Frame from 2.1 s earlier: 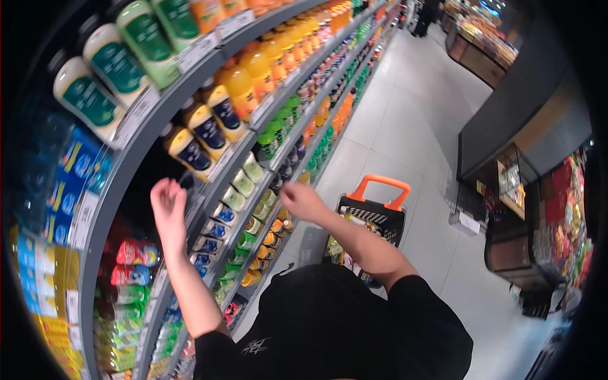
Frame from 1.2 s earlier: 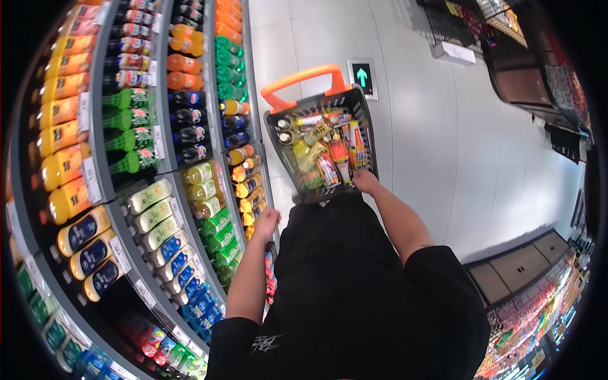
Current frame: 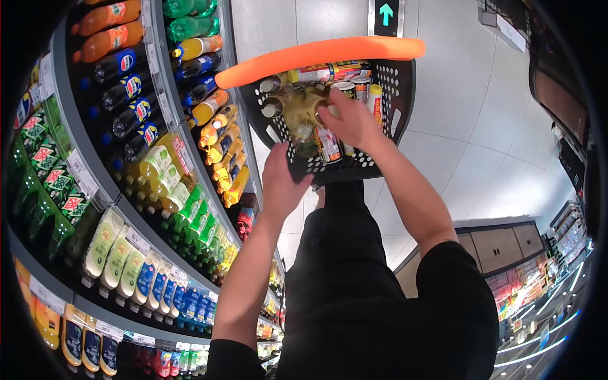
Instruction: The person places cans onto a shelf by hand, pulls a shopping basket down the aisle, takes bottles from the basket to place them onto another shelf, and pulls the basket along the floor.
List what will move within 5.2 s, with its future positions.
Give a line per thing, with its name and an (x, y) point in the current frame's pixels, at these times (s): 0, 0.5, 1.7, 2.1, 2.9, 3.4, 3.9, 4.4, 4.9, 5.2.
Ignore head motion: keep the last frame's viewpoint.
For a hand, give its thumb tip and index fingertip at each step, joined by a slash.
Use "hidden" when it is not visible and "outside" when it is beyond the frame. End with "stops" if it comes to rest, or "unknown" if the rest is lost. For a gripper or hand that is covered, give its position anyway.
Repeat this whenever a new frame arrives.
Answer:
yellow-label tea bottle: (313, 109) (278, 197) (235, 305) (199, 360) (211, 358) (209, 359) (201, 367) outside (139, 362) (138, 356)
yellow-label tea bottle: (302, 128) (312, 105) (296, 215) (185, 365) (149, 362) (151, 360) (158, 370) (158, 370) (153, 369) (153, 366)
left hand: (305, 171)/(286, 146) (287, 211)/(270, 196) (255, 300)/(231, 280) (210, 359)/(190, 349) (219, 357)/(205, 351) (215, 360)/(200, 353) (207, 372)/(191, 362) outside outside/(156, 375) outside/(160, 374)
right hand: (320, 112)/(330, 108) (310, 110)/(322, 113) (288, 225)/(298, 200) (198, 364)/(172, 354) (159, 362)/(141, 357) (163, 358)/(145, 354) (167, 366)/(153, 367) outside (154, 367)/(136, 366) (155, 363)/(136, 358)

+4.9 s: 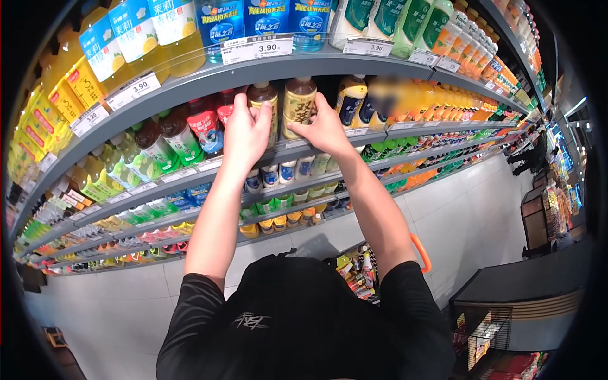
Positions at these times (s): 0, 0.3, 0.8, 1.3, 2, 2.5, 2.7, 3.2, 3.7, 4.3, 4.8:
yellow-label tea bottle: hidden hidden hidden (359, 251) (359, 251) (357, 255) (360, 265) (380, 286) (405, 260) (397, 188) (355, 146)
yellow-label tea bottle: hidden hidden hidden (366, 246) (366, 246) (374, 248) (378, 248) (389, 250) (394, 233) (329, 218) (298, 216)
left hand: (270, 106)/(254, 99) (273, 91)/(262, 113) (268, 93)/(260, 107) (262, 261)/(258, 264) (364, 237)/(363, 236) (368, 246)/(370, 246) (368, 248)/(369, 247) (385, 248)/(388, 240) (395, 224)/(394, 215) (348, 183)/(355, 175) (313, 171)/(324, 170)
right hand: (290, 125)/(304, 99) (284, 128)/(296, 105) (291, 131)/(309, 109) (352, 299)/(351, 302) (362, 269)/(363, 271) (363, 253)/(363, 254) (363, 267)/(366, 269) (386, 288)/(390, 291) (427, 265)/(429, 263) (443, 182)/(441, 176) (412, 132)/(407, 122)

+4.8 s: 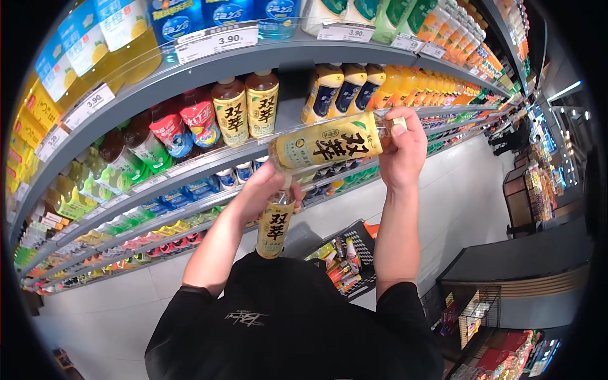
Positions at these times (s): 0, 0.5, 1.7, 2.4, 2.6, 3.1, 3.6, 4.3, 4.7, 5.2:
yellow-label tea bottle: (262, 104) (262, 104) (262, 104) (262, 104) (262, 104) (262, 104) (262, 104) (262, 90) stops
yellow-label tea bottle: (333, 142) (319, 143) (287, 102) (284, 100) (282, 99) (287, 91) (287, 91) (287, 91) (287, 91) hidden
yellow-label tea bottle: (275, 220) (269, 218) (237, 225) (233, 224) (235, 222) (239, 216) (282, 180) (307, 99) (302, 96) (297, 95)
left hand: (288, 173)/(299, 169) (279, 164)/(285, 164) (233, 184)/(242, 196) (223, 182)/(234, 193) unknown
right hand: (397, 127)/(390, 116) (378, 103)/(374, 114) (288, 74)/(306, 63) (278, 55)/(286, 46) (278, 55)/(284, 48) (296, 71)/(304, 66) (275, 210)/(282, 163) (292, 121)/(305, 98) (289, 116)/(300, 96) (285, 113)/(298, 95)

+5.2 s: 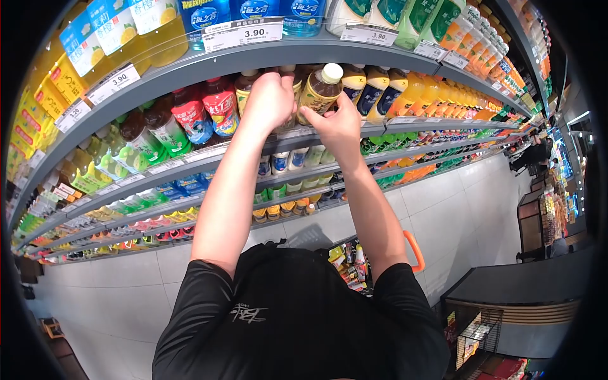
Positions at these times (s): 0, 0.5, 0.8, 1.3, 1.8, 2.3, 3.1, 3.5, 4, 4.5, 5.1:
black shopping basket with orange handle: (351, 266) (351, 266) (351, 266) (351, 266) (351, 266) (351, 266) (365, 268) (363, 272) (373, 268) (415, 257) (393, 273)
yellow-label tea bottle: (289, 85) (289, 89) (290, 91) (287, 104) stops
left hand: (291, 75)/(292, 100) (296, 76)/(292, 104) (301, 74)/(292, 100) (296, 74)/(280, 66) (293, 73)/(284, 62) (290, 74)/(288, 68) (252, 232)/(250, 236) (267, 240)/(264, 244) (391, 242)/(391, 239) (414, 253)/(410, 246) (404, 241)/(401, 235)
right hand: (305, 110)/(319, 93) (301, 108)/(329, 88) (304, 104)/(326, 88) (317, 72)/(334, 71) (312, 69)/(322, 70) (311, 70)/(322, 71) (341, 283)/(340, 288) (338, 308)/(335, 313) (359, 293)/(354, 296) (332, 299)/(328, 302) (333, 311)/(329, 313)

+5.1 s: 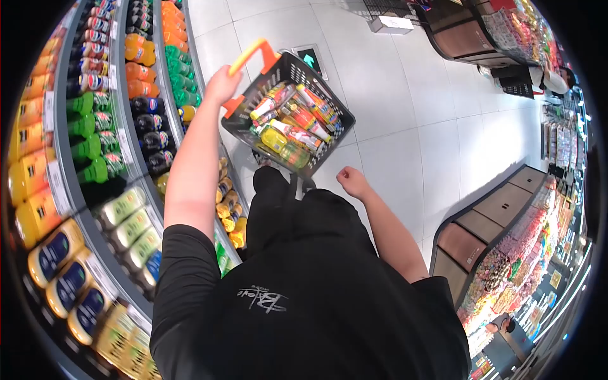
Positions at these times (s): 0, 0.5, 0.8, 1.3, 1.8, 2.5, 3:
black shopping basket with orange handle: (289, 116) (309, 147) (315, 166) (315, 208) (303, 232) (306, 264) (330, 294)
left hand: (241, 72)/(233, 74) (225, 162)/(217, 158) (245, 192)/(241, 189) (268, 235)/(268, 233) (282, 254)/(280, 251) (314, 274)/(310, 270) (325, 299)/(325, 294)
right hand: (339, 176)/(343, 177) (390, 228)/(390, 232) (368, 208)/(370, 210) (362, 244)/(364, 241) (381, 287)/(382, 288) (394, 291)/(394, 290) (398, 295)/(397, 294)

